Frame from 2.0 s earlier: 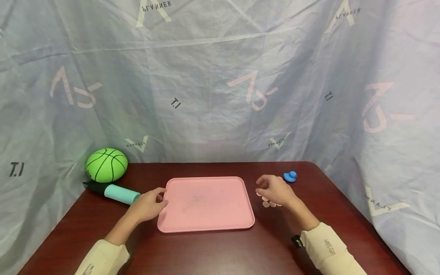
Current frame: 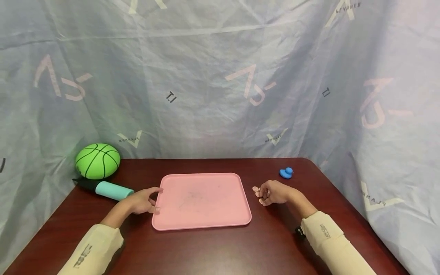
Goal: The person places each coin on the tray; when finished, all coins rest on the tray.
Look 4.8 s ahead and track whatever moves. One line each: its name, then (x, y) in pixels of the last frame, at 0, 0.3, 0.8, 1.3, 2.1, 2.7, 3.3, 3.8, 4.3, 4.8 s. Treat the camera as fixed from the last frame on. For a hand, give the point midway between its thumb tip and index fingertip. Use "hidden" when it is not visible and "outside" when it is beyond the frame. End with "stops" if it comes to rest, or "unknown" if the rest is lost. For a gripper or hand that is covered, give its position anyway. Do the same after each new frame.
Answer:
small round coin: (261, 201) (261, 201) (260, 199) (260, 199) (231, 187) (216, 186) (210, 185) (205, 186) (196, 186) (189, 184)
right hand: (264, 201) (264, 203) (261, 200) (262, 200) (235, 188) (218, 187) (212, 186) (207, 186) (198, 186) (192, 184)

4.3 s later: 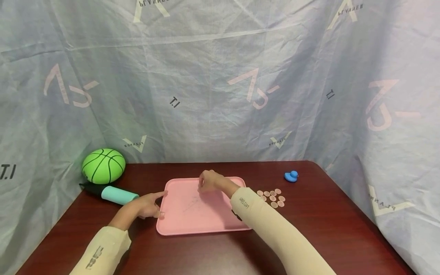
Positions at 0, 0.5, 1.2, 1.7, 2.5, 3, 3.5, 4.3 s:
small round coin: (200, 189) (193, 187) (190, 186) (189, 187) stops
right hand: (202, 190) (196, 187) (194, 188) (192, 187) (191, 189) (204, 188) (222, 190) (254, 191)

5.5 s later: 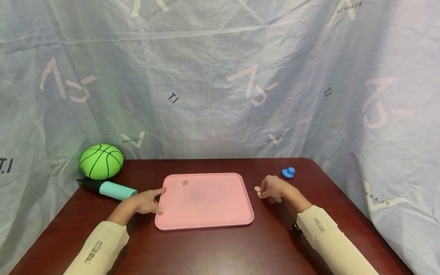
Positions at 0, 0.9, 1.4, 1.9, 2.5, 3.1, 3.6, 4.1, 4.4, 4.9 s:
small round coin: (260, 193) (258, 193) (258, 194) (252, 189) (238, 184) (226, 189) (216, 188) (208, 185) (203, 184) (196, 183)
right hand: (262, 196) (261, 194) (261, 196) (255, 191) (240, 184) (228, 191) (218, 189) (210, 185) (206, 186) (198, 184)

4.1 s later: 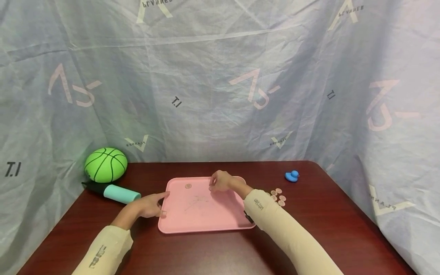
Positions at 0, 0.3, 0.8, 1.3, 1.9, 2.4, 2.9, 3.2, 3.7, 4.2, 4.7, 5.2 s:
small round coin: (211, 188) (206, 187) (199, 186) (195, 185) stops
right hand: (213, 188) (208, 189) (201, 187) (198, 186) (199, 187) (199, 187) (199, 186) (204, 184) (217, 189) (242, 191) (263, 188) (265, 191)

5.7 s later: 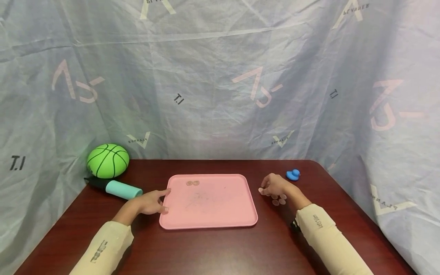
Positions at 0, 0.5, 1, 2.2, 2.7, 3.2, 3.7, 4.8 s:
small round coin: (261, 190) (261, 190) (261, 190) (258, 185) (239, 183) (223, 186) (215, 185) (204, 183)
right hand: (263, 190) (264, 192) (265, 192) (259, 187) (241, 183) (225, 188) (217, 187) (206, 184)

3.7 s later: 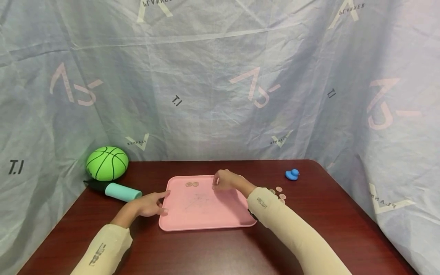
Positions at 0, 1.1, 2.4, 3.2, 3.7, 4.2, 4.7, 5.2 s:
small round coin: (214, 186) (203, 184) stops
right hand: (216, 188) (206, 185) (206, 185) (214, 182) (229, 182) (248, 184) (266, 189) (271, 192)

